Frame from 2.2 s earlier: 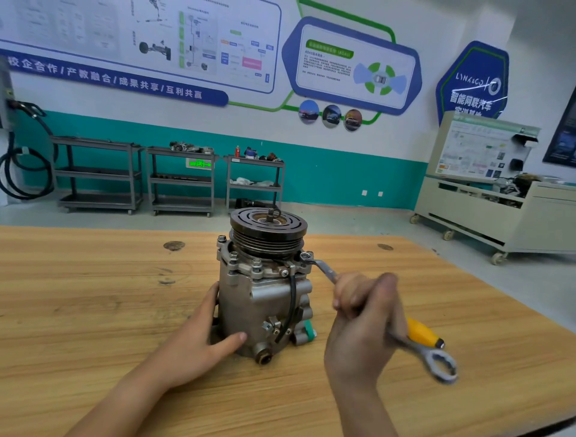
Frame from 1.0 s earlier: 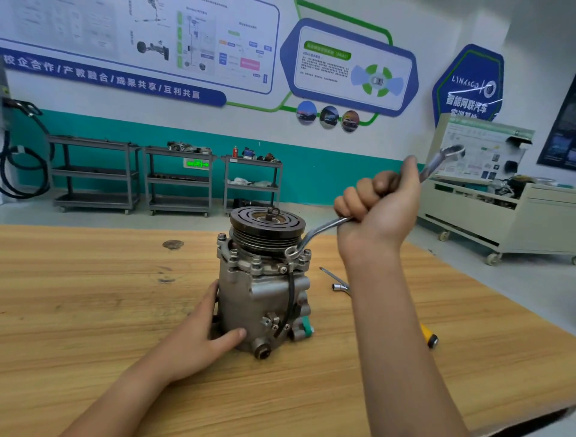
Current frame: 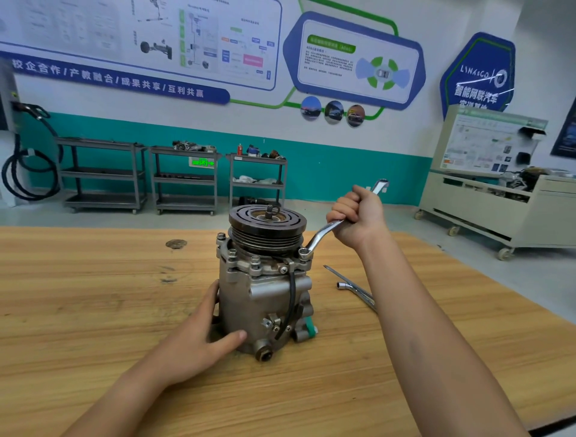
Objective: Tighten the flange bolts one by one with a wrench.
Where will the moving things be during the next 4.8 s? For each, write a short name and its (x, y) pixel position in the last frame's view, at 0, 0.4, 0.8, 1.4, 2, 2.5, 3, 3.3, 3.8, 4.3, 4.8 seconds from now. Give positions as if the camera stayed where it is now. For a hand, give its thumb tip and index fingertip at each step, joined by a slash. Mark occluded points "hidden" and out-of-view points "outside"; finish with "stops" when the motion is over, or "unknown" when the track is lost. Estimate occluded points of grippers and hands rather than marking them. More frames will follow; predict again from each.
silver offset ring wrench: (347, 216) (336, 208) (335, 217) (358, 240) (349, 314) (225, 264) (358, 234) (390, 204) (348, 218) (333, 229) (381, 259)
left hand: (247, 329)/(225, 273) (249, 327)/(226, 271) (247, 329)/(225, 272) (245, 330)/(227, 273) (247, 330)/(231, 270) (235, 339)/(244, 320) (251, 335)/(233, 272) (249, 332)/(230, 269) (248, 331)/(229, 270) (247, 332)/(224, 268) (248, 331)/(223, 270)
right hand: (348, 187)/(361, 202) (333, 176)/(347, 191) (328, 191)/(345, 205) (364, 221)/(371, 228) (328, 266)/(318, 306) (200, 243)/(208, 269) (338, 177)/(316, 237) (423, 168)/(400, 180) (354, 190)/(355, 200) (330, 205)/(343, 217) (401, 233)/(395, 249)

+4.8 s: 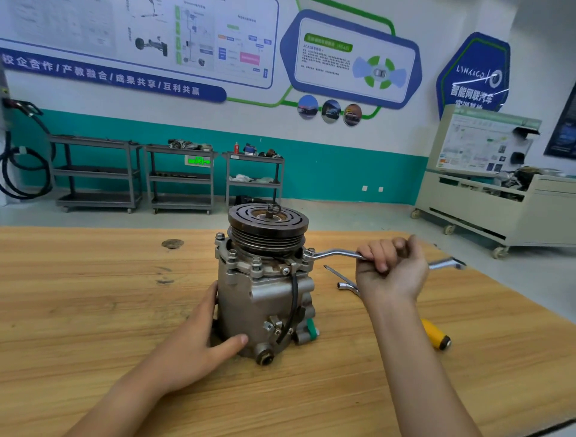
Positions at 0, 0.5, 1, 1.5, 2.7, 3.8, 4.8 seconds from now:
silver offset ring wrench: (385, 259) (325, 318) (317, 208) (371, 225) (350, 227) (351, 320) (420, 220)
right hand: (405, 233)/(400, 249) (301, 274)/(296, 320) (292, 163)/(271, 214) (391, 200)/(378, 201) (346, 205)/(355, 211) (319, 271)/(310, 308) (462, 181)/(433, 194)

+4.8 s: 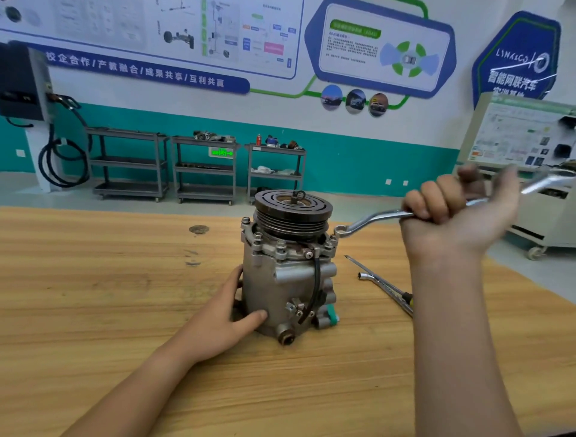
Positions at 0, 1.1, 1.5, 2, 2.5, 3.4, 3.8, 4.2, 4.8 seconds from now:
silver offset ring wrench: (450, 206) (412, 244) (369, 210) (423, 274) (277, 280) (348, 203) (359, 217) (381, 210) (382, 229)
left hand: (268, 310)/(251, 256) (266, 310)/(252, 259) (266, 310)/(250, 257) (266, 310)/(252, 256) (268, 313)/(260, 276) (265, 311)/(249, 255) stops
right hand: (498, 167)/(466, 179) (431, 215)/(428, 228) (365, 188)/(377, 195) (437, 236)/(427, 254) (233, 246)/(256, 259) (346, 172)/(346, 183) (354, 195)/(366, 205) (384, 185)/(388, 195) (387, 206)/(394, 219)

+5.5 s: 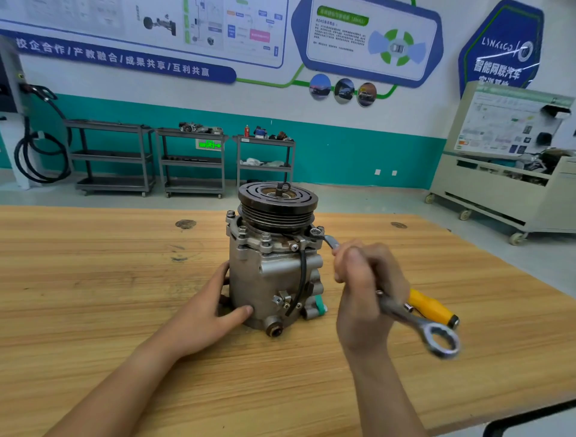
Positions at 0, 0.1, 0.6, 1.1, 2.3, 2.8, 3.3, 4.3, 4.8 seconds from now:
silver offset ring wrench: (373, 288) (342, 290) (251, 236) (374, 198) (366, 222) (385, 199) (409, 170) (373, 226) (392, 282)
left hand: (255, 305)/(239, 254) (256, 306)/(243, 253) (252, 307)/(249, 274) (258, 309)/(239, 252) stops
right hand: (346, 249)/(339, 276) (311, 244)/(308, 276) (227, 188)/(237, 229) (389, 170)/(382, 176) (372, 199)/(376, 210) unknown

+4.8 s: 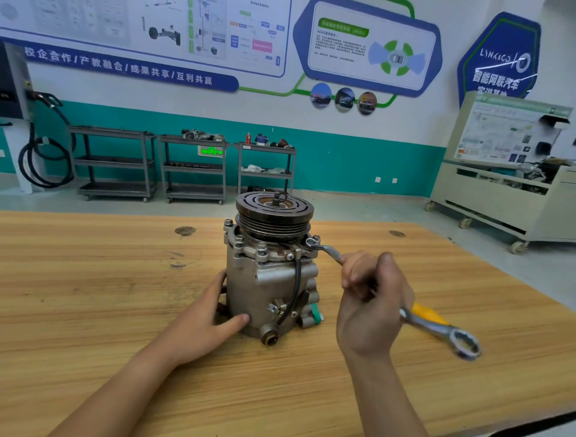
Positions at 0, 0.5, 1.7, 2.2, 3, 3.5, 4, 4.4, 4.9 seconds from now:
silver offset ring wrench: (383, 293) (245, 274) (330, 215) (379, 239) (233, 252) (403, 181) (342, 204) (335, 217) (391, 291)
left hand: (250, 313)/(235, 258) (241, 321)/(242, 294) (248, 314)/(232, 258) (250, 313)/(237, 264) (246, 322)/(245, 307) (249, 317)/(233, 260) (248, 316)/(232, 263) (249, 316)/(237, 265) (251, 315)/(238, 266)
right hand: (375, 254)/(353, 290) (223, 242)/(234, 279) (326, 193)/(340, 204) (391, 214)/(391, 233) (210, 226)/(218, 260) (424, 137)/(414, 162) (339, 181)/(349, 191) (329, 196)/(343, 207) (391, 237)/(374, 272)

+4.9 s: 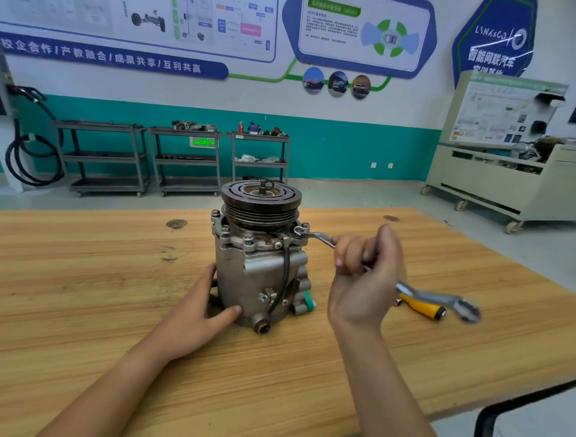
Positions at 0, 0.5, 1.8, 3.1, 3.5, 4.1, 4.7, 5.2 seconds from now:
silver offset ring wrench: (378, 275) (218, 245) (335, 210) (365, 183) (339, 208) (353, 203) (381, 258) (386, 196)
left hand: (243, 305)/(227, 256) (231, 316)/(239, 300) (242, 305)/(225, 251) stops
right hand: (378, 221)/(360, 257) (205, 238)/(203, 254) (336, 189)/(349, 204) (384, 147)/(370, 165) (337, 185)/(349, 198) (354, 183)/(357, 191) (391, 219)/(378, 240) (425, 145)/(368, 173)

